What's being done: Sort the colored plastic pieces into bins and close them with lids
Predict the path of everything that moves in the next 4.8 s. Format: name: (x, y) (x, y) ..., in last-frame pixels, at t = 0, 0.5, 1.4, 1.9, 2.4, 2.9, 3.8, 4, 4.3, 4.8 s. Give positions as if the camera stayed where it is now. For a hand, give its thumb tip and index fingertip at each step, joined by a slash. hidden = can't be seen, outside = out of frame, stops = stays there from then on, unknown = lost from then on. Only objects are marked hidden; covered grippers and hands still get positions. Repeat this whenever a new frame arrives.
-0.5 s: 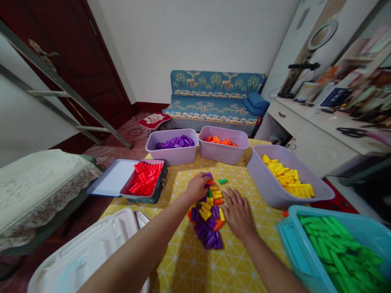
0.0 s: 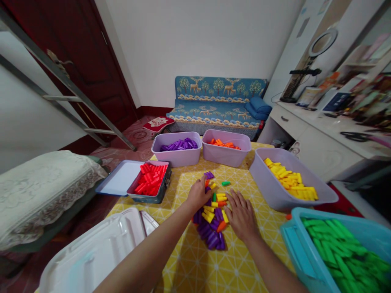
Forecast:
purple plastic pieces: (204, 189) (203, 190) (186, 164) (197, 201) (179, 162) hidden hidden hidden hidden hidden
yellow plastic piece: (213, 186) (208, 185) (184, 155) (202, 190) hidden hidden hidden hidden hidden hidden
yellow plastic pieces: hidden hidden (208, 215) (208, 215) (208, 215) (208, 215) (207, 209) (208, 210) (208, 211) (217, 206)
left hand: (209, 190)/(207, 178) (201, 191)/(206, 181) (187, 164)/(190, 159) (205, 194)/(203, 200) (187, 149)/(188, 158) (186, 201)/(184, 189) (194, 204)/(195, 197) stops
right hand: (227, 207)/(226, 194) (227, 206)/(226, 194) (228, 206)/(226, 194) (228, 206)/(227, 194) (228, 206)/(226, 194) (228, 206)/(227, 194) (212, 213)/(209, 206) (205, 216)/(204, 204) (207, 216)/(206, 207) (217, 204)/(217, 207)

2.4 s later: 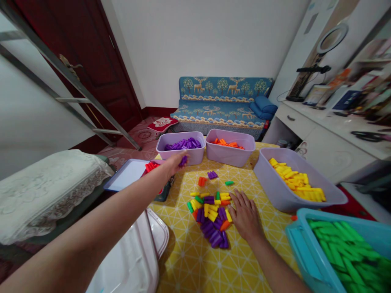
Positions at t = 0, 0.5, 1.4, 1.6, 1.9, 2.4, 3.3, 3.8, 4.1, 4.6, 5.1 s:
yellow plastic pieces: (212, 214) (212, 214) (211, 208) (211, 209) (212, 210) (220, 205) hidden hidden hidden hidden hidden
green plastic piece: (218, 195) (218, 195) (218, 195) (218, 195) (218, 195) (218, 195) (218, 195) (220, 200) (224, 193) (243, 200) (231, 200)
left hand: (191, 148)/(192, 157) (190, 199)/(188, 188) (198, 202)/(198, 195) stops
right hand: (232, 205)/(230, 193) (232, 205)/(231, 194) (215, 212)/(213, 205) (209, 214)/(208, 203) (211, 214)/(210, 205) (221, 202)/(221, 206) (235, 208)/(232, 198) (216, 206)/(219, 205) (226, 202)/(227, 207) (236, 203)/(235, 201) (230, 205)/(228, 205)

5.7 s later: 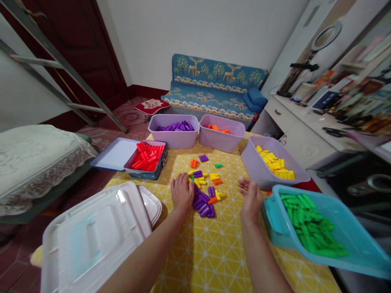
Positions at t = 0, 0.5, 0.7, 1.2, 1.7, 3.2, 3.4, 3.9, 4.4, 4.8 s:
left hand: (191, 181)/(190, 176) (191, 181)/(191, 176) (191, 182)/(191, 176) (191, 182)/(191, 176) (191, 182)/(191, 176) (191, 182)/(191, 176) (191, 182)/(191, 176) (197, 188)/(195, 178) (197, 179)/(206, 172) (202, 176)/(205, 172)
right hand: (254, 183)/(246, 180) (222, 185)/(224, 176) (223, 186)/(224, 177) (223, 186)/(225, 177) (223, 186)/(225, 177) (223, 186)/(225, 178) (223, 186)/(225, 178) (224, 186)/(225, 178) (223, 186)/(225, 177) (221, 186)/(220, 175)

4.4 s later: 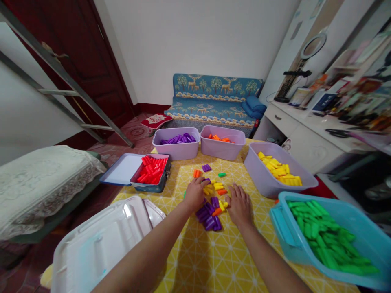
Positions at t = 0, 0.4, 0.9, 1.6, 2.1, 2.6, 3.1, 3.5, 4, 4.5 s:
purple plastic pieces: (207, 181) (206, 184) (196, 156) hidden hidden hidden hidden hidden hidden hidden
pile of mixed colored plastic pieces: (210, 206) (210, 206) (210, 206) (210, 206) (203, 198) (204, 174) stops
left hand: (201, 190)/(209, 182) (205, 186)/(208, 181) (193, 156)/(196, 155) (195, 167)/(198, 158) (208, 231)/(222, 237) (202, 180)/(206, 174) (197, 185)/(191, 177) (201, 185)/(199, 177) stops
right hand: (228, 195)/(229, 186) (226, 195)/(224, 184) (221, 191)/(221, 181) (222, 191)/(221, 181) (222, 191)/(220, 181) (221, 190)/(222, 181) (221, 191)/(222, 181) (230, 184)/(227, 176) (228, 177)/(228, 175) (301, 192)/(291, 188)

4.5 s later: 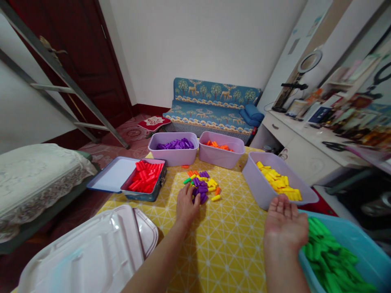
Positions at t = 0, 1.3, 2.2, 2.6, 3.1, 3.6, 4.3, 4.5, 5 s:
pile of mixed colored plastic pieces: (203, 186) (203, 186) (203, 186) (203, 186) (203, 186) (203, 186) (203, 186) (203, 186) (212, 195)
orange plastic piece: (185, 167) (185, 167) (185, 167) (185, 167) (185, 167) (185, 167) (194, 171) (199, 175) hidden
left hand: (198, 194)/(196, 188) (198, 193)/(196, 184) (198, 193)/(196, 184) (198, 193)/(196, 184) (198, 193)/(196, 184) (186, 181)/(186, 173) (196, 172)/(196, 170) (202, 177)/(204, 175) (205, 198)/(210, 193)
right hand: (304, 209)/(293, 204) (212, 187)/(208, 178) (261, 172)/(263, 173) (223, 197)/(221, 193) (219, 194)/(217, 185) stops

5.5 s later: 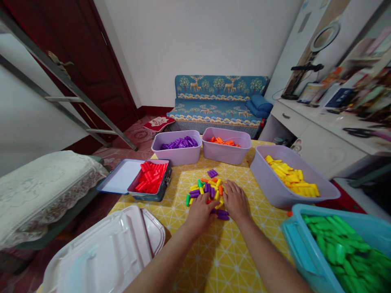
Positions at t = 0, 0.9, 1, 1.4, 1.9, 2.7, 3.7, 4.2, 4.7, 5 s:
pile of mixed colored plastic pieces: (208, 192) (208, 192) (208, 192) (208, 192) (208, 192) (213, 195) (211, 199) stops
purple plastic pieces: hidden (211, 209) (211, 209) (212, 218) (187, 154) hidden hidden hidden hidden hidden
green plastic pieces: (200, 184) (200, 184) (200, 184) (200, 184) (200, 184) (205, 188) (209, 184) (197, 182) (195, 180) (196, 178)
left hand: (214, 214)/(219, 203) (211, 199)/(213, 198) (207, 195)/(211, 195) (213, 224)/(216, 214) (193, 153)/(192, 152) (204, 199)/(208, 186) (212, 189)/(211, 184) (198, 174)/(200, 175) (200, 174)/(196, 179) (204, 176)/(198, 180)

